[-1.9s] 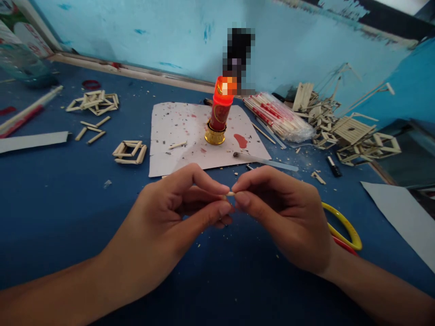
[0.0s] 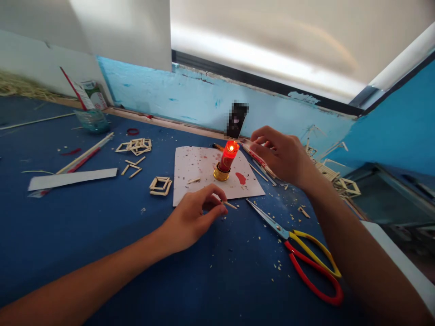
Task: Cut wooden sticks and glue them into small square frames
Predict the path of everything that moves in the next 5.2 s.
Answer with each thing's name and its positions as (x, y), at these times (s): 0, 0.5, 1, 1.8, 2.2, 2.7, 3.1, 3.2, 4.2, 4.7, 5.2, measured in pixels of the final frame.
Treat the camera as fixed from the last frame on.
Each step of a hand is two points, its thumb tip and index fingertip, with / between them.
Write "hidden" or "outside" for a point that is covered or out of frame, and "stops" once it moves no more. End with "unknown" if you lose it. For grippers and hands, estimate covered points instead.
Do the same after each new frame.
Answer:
translucent hot glue stick with a blackened tip: (253, 146) (243, 143) (241, 143) (241, 144) (241, 145) (241, 145) (241, 145) (242, 144) (240, 145) (270, 123) (252, 209)
short wooden stick: (230, 205) (230, 213) (229, 222) (225, 226) stops
short wooden stick with a dark glued tip: hidden hidden hidden hidden hidden (220, 196) (221, 196) (221, 196) (221, 195) (225, 195) (234, 210)
left hand: (227, 207)/(225, 205) (231, 214)/(229, 213) (228, 223)/(230, 223) (221, 223)/(226, 223) (222, 198)/(220, 196) (222, 198)/(223, 193) (222, 200)/(223, 197) (221, 200)/(223, 198) (222, 194)/(225, 197) (227, 194)/(228, 196) (241, 210)/(240, 215)
right hand: (251, 147)/(248, 147) (251, 142)/(239, 144) (257, 139)/(242, 147) (257, 140)/(247, 146) (256, 139)/(248, 147) (255, 140)/(247, 148) (256, 140)/(249, 147) (256, 139)/(248, 146) (257, 138)/(249, 145) (273, 133)/(261, 136) (251, 210)/(240, 211)

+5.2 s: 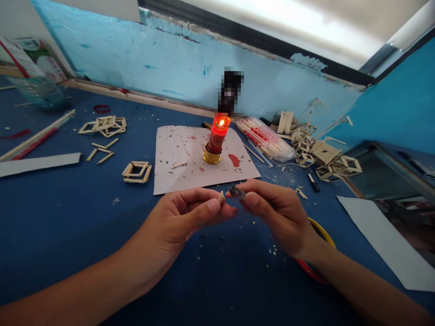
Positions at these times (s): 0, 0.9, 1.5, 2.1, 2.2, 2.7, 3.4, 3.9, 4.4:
translucent hot glue stick with a blackened tip: (243, 196) (240, 208) (238, 205) (248, 201) (254, 197) (253, 171) (239, 184) (238, 186) (243, 184)
short wooden stick with a dark glued tip: (221, 197) (225, 201) (225, 201) (224, 199) (223, 196) (213, 173) (217, 184) stops
left hand: (229, 198)/(228, 203) (231, 203)/(231, 207) (232, 206)/(226, 210) (232, 202)/(226, 207) (230, 198)/(225, 205) (221, 174)/(216, 177) (225, 186)/(221, 192) stops
right hand: (242, 197)/(229, 199) (241, 201)/(225, 205) (240, 200)/(228, 208) (241, 194)/(232, 197) (243, 190)/(234, 191) (241, 172)/(244, 176) (234, 184)/(238, 185) (234, 186)/(238, 186) (238, 183)/(244, 182)

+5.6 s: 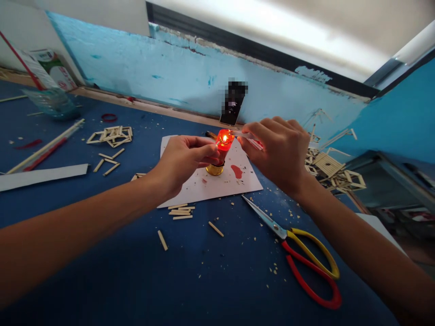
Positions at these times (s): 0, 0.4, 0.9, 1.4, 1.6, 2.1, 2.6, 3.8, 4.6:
translucent hot glue stick with a blackened tip: (249, 139) (255, 184) (270, 204) stops
short wooden stick: (216, 229) (216, 229) (219, 228) (235, 216) (238, 214) (234, 222) (235, 223) (233, 223) (229, 225)
short wooden stick with a dark glued tip: (217, 145) (214, 178) (216, 189) (208, 198) (217, 210) (220, 217) (221, 217) (220, 214) (221, 213)
left hand: (222, 146)/(220, 149) (221, 182)/(216, 186) (224, 192)/(217, 193) (214, 198)/(211, 201) (223, 209)/(222, 214) (228, 218)/(227, 224) (227, 219)/(227, 224) (225, 218)/(222, 218) (229, 218)/(222, 221)
right hand: (244, 134)/(243, 136) (249, 181)/(247, 180) (220, 225)/(222, 231) (230, 218)/(235, 210) (234, 209)/(237, 204) (233, 212)/(230, 213) (232, 212)/(228, 217) (231, 213)/(231, 213) (227, 218)/(231, 214)

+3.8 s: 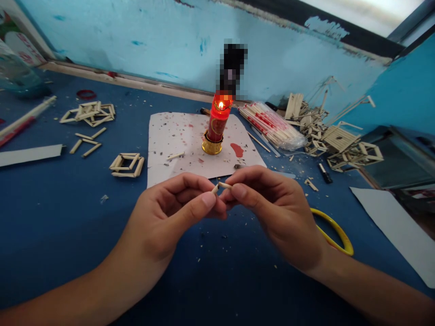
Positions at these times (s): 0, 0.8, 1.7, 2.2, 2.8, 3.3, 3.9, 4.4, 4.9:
short wooden stick with a dark glued tip: (215, 189) (215, 188) (216, 190) (218, 192) (217, 194) (217, 196) (218, 199) (218, 200) (217, 192)
left hand: (221, 193)/(217, 194) (225, 193)/(217, 197) (225, 194)/(219, 202) (226, 194)/(219, 202) (224, 198)/(218, 209) (222, 199)/(218, 210) (225, 206)/(220, 212) (229, 208)/(220, 214) (221, 191)/(219, 202)
right hand: (228, 186)/(228, 186) (223, 194)/(228, 187) (221, 195)/(224, 188) (220, 200)/(222, 194) (216, 205)/(218, 196) (216, 207)/(217, 201) (217, 211)/(218, 205) (217, 213)/(218, 207) (239, 184)/(230, 184)

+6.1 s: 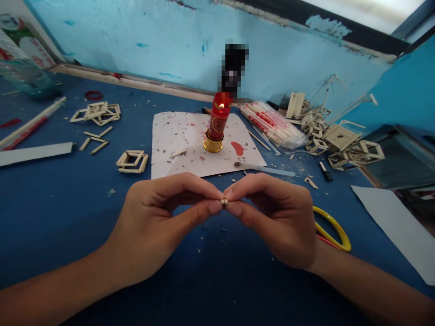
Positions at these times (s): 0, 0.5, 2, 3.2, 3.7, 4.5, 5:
short wooden stick: (226, 201) (224, 183) (254, 0) (233, 85) (233, 94) (232, 99) (252, 58)
short wooden stick with a dark glued tip: (222, 201) (211, 175) outside (221, 87) (223, 95) (222, 100) (241, 54)
left hand: (225, 205)/(225, 202) (216, 176)/(215, 180) (198, 164)/(196, 178) (207, 181)/(209, 196) (211, 186)/(214, 199) (213, 196)/(216, 208) (213, 198)/(215, 209)
right hand: (223, 209)/(224, 204) (221, 194)/(230, 180) (263, 17)/(264, 16) (235, 90)/(238, 93) (236, 99)/(240, 102) (237, 102)/(237, 104) (256, 64)/(258, 70)

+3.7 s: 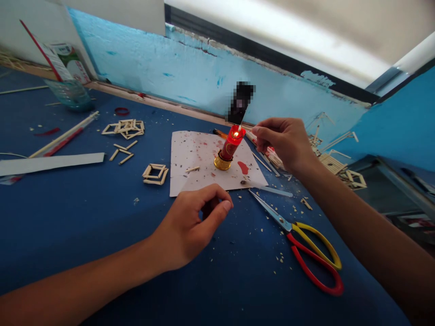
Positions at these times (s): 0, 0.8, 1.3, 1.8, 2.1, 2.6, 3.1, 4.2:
short wooden stick: (248, 128) (246, 131) (266, 108) (261, 202) (255, 205) (254, 216) (251, 224) (259, 233)
short wooden stick with a dark glued tip: (240, 128) (238, 130) (257, 104) (244, 206) (240, 208) (242, 219) (246, 224) (253, 233)
left hand: (231, 201)/(231, 212) (232, 210)/(233, 220) (232, 211)/(232, 221) (236, 209)/(237, 204) (240, 213)/(241, 204) (243, 224)/(245, 223) (245, 230)/(251, 228) (242, 232)/(250, 237)
right hand: (250, 131)/(253, 135) (249, 132)/(251, 136) (268, 111)/(270, 117) (261, 209)/(268, 204) (257, 212)/(267, 207) (251, 234)/(260, 215) (246, 233)/(252, 224) (251, 244)/(256, 234)

